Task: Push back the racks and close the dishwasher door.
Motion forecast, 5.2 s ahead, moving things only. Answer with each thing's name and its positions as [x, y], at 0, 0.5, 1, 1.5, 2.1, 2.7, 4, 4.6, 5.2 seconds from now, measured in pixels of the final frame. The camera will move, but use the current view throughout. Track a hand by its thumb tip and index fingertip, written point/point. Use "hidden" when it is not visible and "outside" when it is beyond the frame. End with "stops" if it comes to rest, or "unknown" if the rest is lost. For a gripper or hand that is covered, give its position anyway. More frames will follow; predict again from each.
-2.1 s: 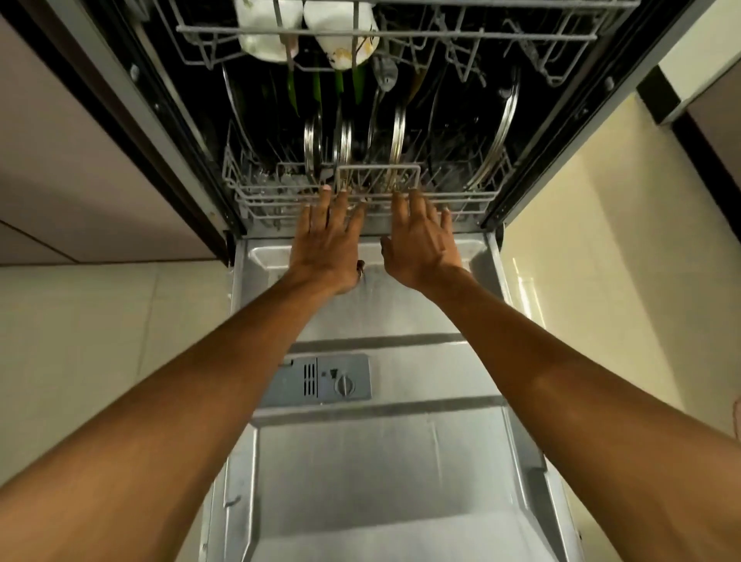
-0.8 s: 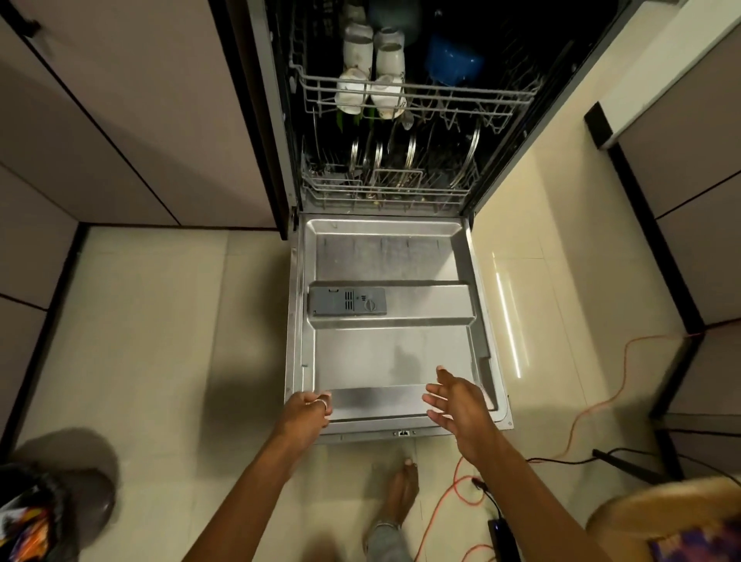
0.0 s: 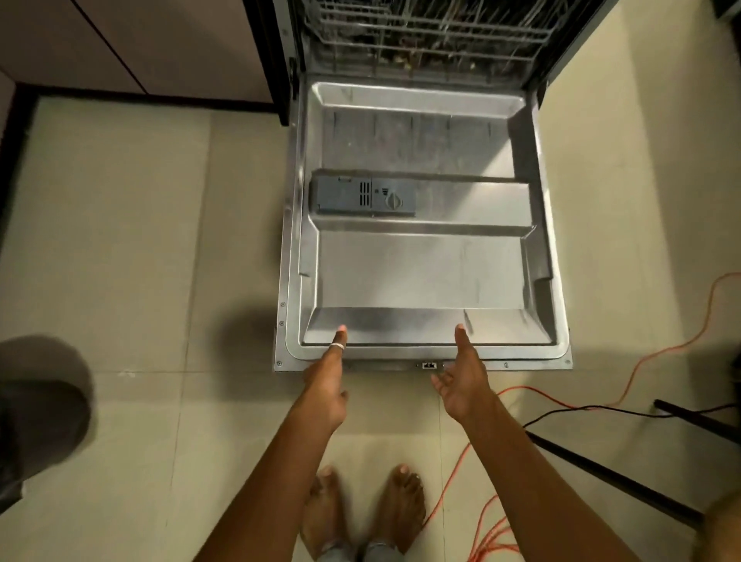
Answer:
silver dishwasher door: [421, 220] [423, 220] [424, 220] [441, 202] [524, 61] outside outside outside outside
left hand: [350, 326]/[335, 353] [363, 318]/[340, 354] [364, 329]/[337, 361] [363, 310]/[320, 364] [444, 48]/[323, 149] outside outside outside outside
right hand: [453, 328]/[449, 348] [454, 326]/[445, 332] [449, 331]/[445, 337] [487, 309]/[480, 333] outside/[687, 125] outside outside outside outside

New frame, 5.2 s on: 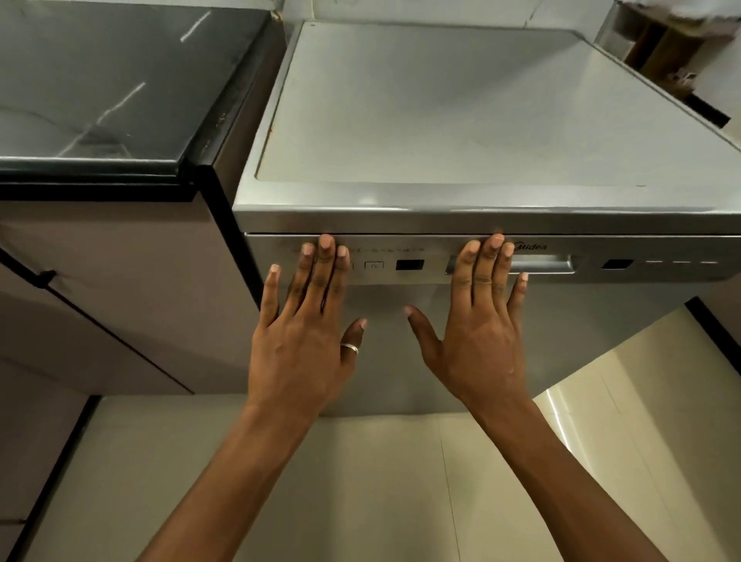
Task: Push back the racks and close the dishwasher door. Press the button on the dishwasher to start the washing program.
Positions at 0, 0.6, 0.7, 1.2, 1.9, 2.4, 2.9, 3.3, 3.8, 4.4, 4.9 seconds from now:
silver dishwasher door: [446, 324] [446, 384] stops
left hand: [359, 318]/[332, 247] [361, 314]/[319, 261] [362, 317]/[314, 264] [367, 319]/[314, 260] [371, 300]/[309, 260] [376, 309]/[295, 264] [322, 286]/[292, 265] [334, 288]/[292, 268] [340, 293]/[293, 265] [348, 316]/[297, 277] [349, 322]/[300, 275]
right hand: [412, 302]/[480, 242] [405, 290]/[485, 244] [407, 294]/[484, 249] [418, 296]/[472, 251] [415, 292]/[467, 250] [417, 298]/[470, 255] [326, 329]/[319, 282] [334, 307]/[329, 262] [329, 303]/[328, 266] [344, 351]/[355, 297] [349, 343]/[366, 296]

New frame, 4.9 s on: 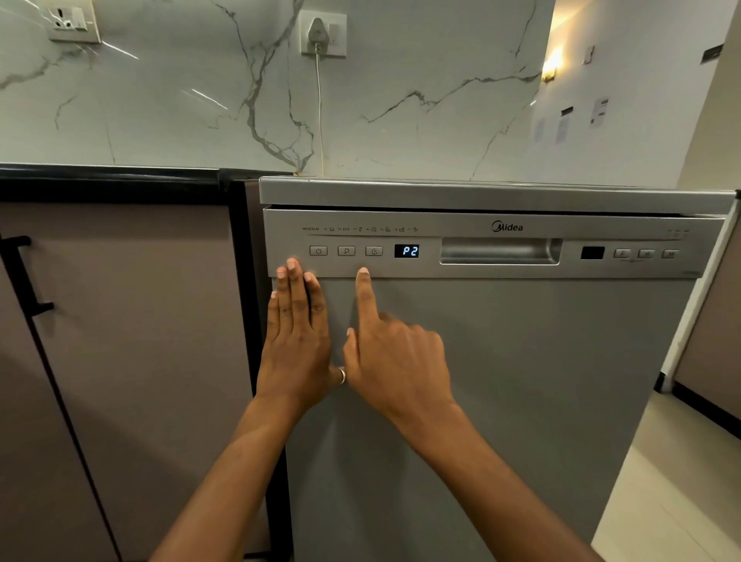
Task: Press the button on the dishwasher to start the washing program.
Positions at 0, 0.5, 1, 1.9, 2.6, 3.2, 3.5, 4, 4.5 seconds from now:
left hand: [348, 357]/[303, 275] [353, 339]/[303, 277] [359, 361]/[302, 278] [358, 362]/[304, 278] [364, 368]/[303, 275] [362, 376]/[302, 275] [353, 375]/[302, 273] [428, 357]/[397, 281] [513, 377]/[523, 285]
right hand: [351, 323]/[368, 255] [343, 305]/[353, 243] [345, 283]/[353, 238] [341, 297]/[355, 236] [339, 288]/[353, 236] [355, 304]/[366, 254] [373, 307]/[387, 258] [487, 307]/[508, 260] [632, 316]/[672, 264]

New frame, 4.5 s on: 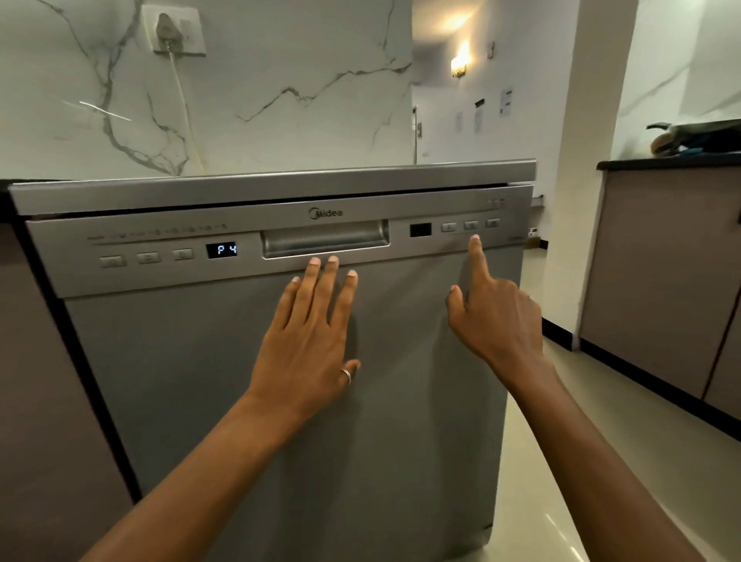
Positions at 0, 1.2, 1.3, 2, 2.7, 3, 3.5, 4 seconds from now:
left hand: [355, 364]/[344, 270] [334, 350]/[342, 266] [334, 347]/[341, 266] [357, 345]/[343, 262] [175, 356]/[106, 279] [172, 358]/[100, 285] [202, 356]/[109, 291] [164, 382]/[107, 296]
right hand: [458, 285]/[483, 231] [490, 273]/[496, 215] [490, 272]/[494, 217] [458, 276]/[486, 213] [299, 315]/[311, 252] [297, 312]/[309, 249] [270, 319]/[316, 254] [261, 315]/[317, 252]

